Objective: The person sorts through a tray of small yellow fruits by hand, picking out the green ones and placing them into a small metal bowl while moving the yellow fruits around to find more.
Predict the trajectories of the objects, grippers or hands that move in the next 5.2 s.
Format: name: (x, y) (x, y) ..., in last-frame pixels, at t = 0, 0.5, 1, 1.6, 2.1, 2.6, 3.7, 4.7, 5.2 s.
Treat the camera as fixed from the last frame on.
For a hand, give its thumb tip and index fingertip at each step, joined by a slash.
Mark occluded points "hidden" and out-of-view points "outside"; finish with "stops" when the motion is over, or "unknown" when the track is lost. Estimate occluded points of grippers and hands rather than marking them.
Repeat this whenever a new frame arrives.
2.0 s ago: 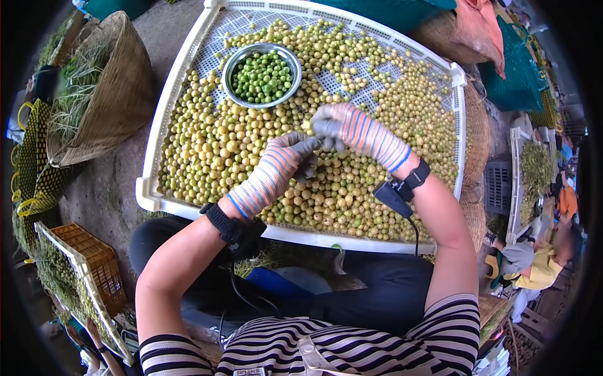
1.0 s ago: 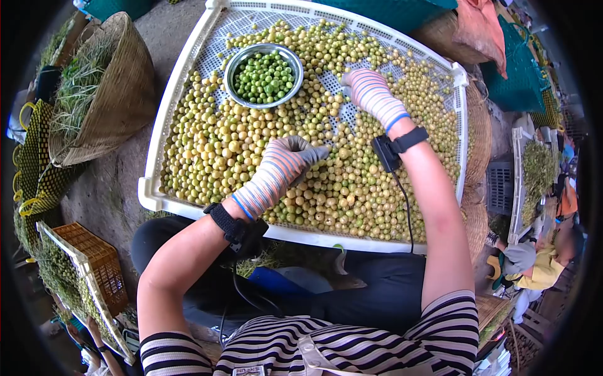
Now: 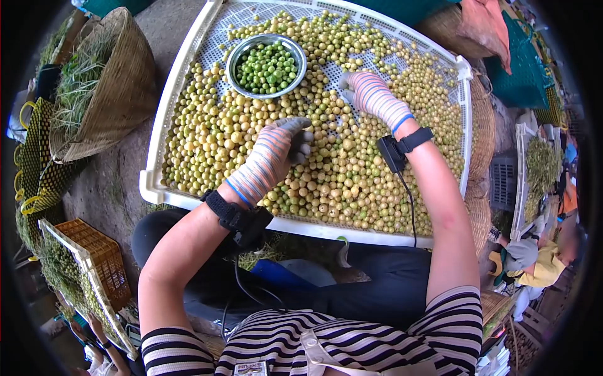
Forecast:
white plastic tray of yellow fruits: (315, 122) (315, 122) (315, 122) (315, 122) (330, 127) (330, 110) (320, 113) stops
handful of green fruits: (294, 147) (286, 122) (262, 81) hidden hidden hidden hidden hidden hidden
left hand: (302, 120)/(307, 123) (287, 95)/(297, 98) (257, 63)/(254, 53) (206, 62)/(214, 48) (279, 243)/(279, 230) (277, 228)/(283, 221) (335, 105)/(341, 106) (351, 96)/(362, 104) (338, 93)/(351, 100)
right hand: (348, 95)/(345, 86) (338, 99)/(333, 91) (344, 90)/(343, 90) (371, 302)/(367, 294) (357, 259)/(361, 249) (353, 262)/(361, 245) (330, 69)/(330, 64) (381, 38)/(373, 31) (351, 32)/(354, 29)

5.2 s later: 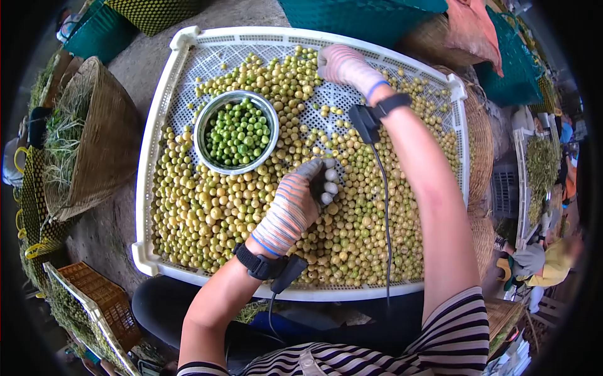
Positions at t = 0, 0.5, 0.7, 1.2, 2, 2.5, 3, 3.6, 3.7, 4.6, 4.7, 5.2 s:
handful of green fruits: hidden hidden hidden (296, 199) (315, 192) (326, 188) (338, 193) (326, 206) (323, 209) (329, 218) (327, 223) (321, 220)
left hand: (315, 159)/(331, 164) (310, 166)/(313, 172) (304, 175)/(310, 181) (298, 177)/(311, 172) (296, 174)/(308, 170) (327, 164)/(337, 166) (339, 162)/(350, 163) (329, 189)/(338, 189) (325, 190)/(334, 192) (330, 200)/(340, 199) (327, 203)/(338, 201) (319, 195)/(332, 195)
right hand: (328, 70)/(331, 65) (318, 176)/(305, 163) (315, 177)/(302, 170) (319, 105)/(316, 101) (314, 161)/(318, 157) (378, 121)/(379, 115) (351, 171)/(350, 168) (376, 111)/(373, 104) (378, 115)/(374, 107) (366, 154)/(363, 151) (356, 157)/(356, 155) (332, 213)/(334, 203)

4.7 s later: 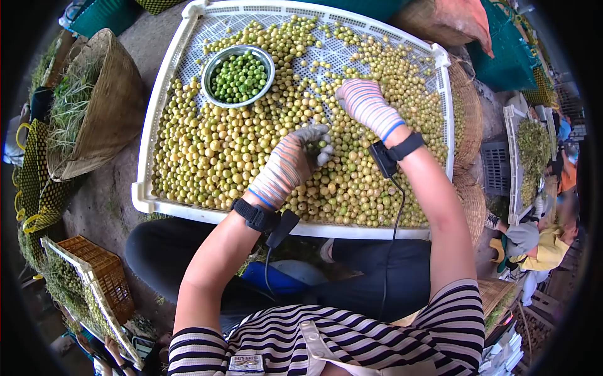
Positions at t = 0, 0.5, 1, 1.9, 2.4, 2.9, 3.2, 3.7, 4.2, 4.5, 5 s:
small metal bowl: (238, 76) (238, 76) (238, 76) (219, 79) (208, 78) stops
handful of green fruits: (315, 148) (309, 146) (239, 77) hidden hidden hidden hidden hidden hidden hidden hidden
left hand: (314, 128)/(324, 128) (307, 123)/(319, 124) (233, 65)/(234, 64) (202, 102)/(205, 102) (253, 138)/(258, 135) (245, 124)/(252, 117) (260, 123)/(268, 118) (261, 139)/(269, 134) (267, 149)/(274, 145) (262, 149)/(270, 146) (262, 147)/(270, 145)
right hand: (342, 99)/(342, 99) (319, 136)/(321, 131) (387, 99)/(384, 97) (327, 69)/(328, 69) (288, 120)/(290, 122) (319, 193)/(319, 185) (393, 98)/(390, 97) (381, 103)/(388, 100) (376, 95)/(386, 97) (363, 79)/(367, 76) (303, 83)/(299, 61)

